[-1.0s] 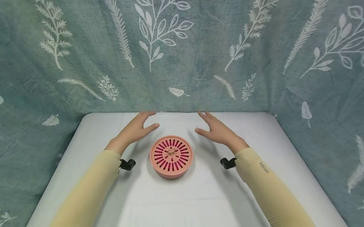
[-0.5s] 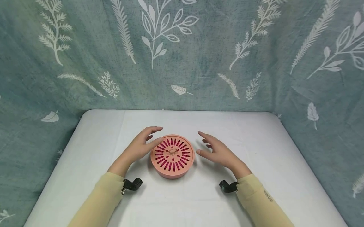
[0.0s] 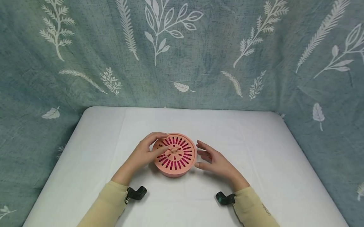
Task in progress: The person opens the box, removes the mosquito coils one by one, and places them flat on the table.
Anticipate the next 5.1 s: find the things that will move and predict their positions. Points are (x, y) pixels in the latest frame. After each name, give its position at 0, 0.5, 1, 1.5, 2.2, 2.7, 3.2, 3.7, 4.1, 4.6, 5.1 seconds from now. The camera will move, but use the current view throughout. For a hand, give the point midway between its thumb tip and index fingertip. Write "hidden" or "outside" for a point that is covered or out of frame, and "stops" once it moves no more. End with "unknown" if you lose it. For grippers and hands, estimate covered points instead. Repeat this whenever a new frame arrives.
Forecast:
round pink slotted lid: (175, 153) (175, 153) (175, 153) (176, 152) (169, 147) (147, 142) (126, 141) (112, 145) (107, 147) stops
left hand: (172, 141) (179, 144) (181, 147) (182, 147) (174, 142) (153, 136) (132, 134) (118, 137) (112, 141) (112, 136) (131, 135)
right hand: (199, 151) (195, 156) stops

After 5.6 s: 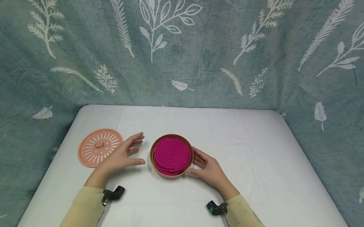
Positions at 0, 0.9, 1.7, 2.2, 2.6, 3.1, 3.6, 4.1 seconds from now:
left hand: (150, 146) (159, 154) stops
right hand: (193, 157) (193, 157) (193, 157) (192, 141) (182, 139) (176, 144) (175, 145) (177, 142)

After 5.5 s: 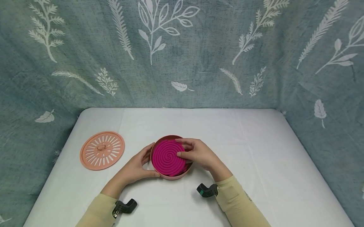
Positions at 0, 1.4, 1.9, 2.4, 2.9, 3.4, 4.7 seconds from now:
magenta spiral mosquito coil: (169, 158) (189, 133) (196, 129) (200, 126) stops
right hand: (180, 147) (203, 127) (210, 124) (213, 121) (215, 119) (214, 119) (222, 123)

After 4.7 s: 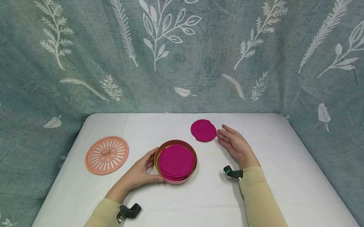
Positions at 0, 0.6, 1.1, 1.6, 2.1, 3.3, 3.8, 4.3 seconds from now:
right hand: (225, 128) (223, 125) (209, 129) (195, 137) (191, 136) (187, 140) stops

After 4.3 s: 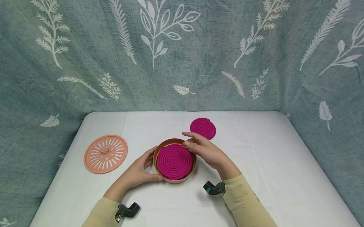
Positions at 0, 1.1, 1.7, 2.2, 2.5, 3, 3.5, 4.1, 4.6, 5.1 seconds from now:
magenta spiral mosquito coil: (174, 162) (174, 160) (175, 161) (175, 160) (175, 161) (178, 157) (183, 145) (194, 138) (205, 133) (214, 131)
right hand: (188, 137) (188, 139) (187, 145) (188, 148) (188, 148) (191, 144) (196, 136) (208, 131) (220, 128) (228, 126)

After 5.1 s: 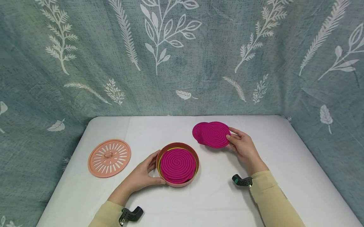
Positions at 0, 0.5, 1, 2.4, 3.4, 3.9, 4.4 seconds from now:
magenta spiral mosquito coil: (216, 135) (224, 132) (230, 132) stops
right hand: (230, 130) (238, 129) (243, 128) (246, 131) (251, 132) (246, 130) (234, 131)

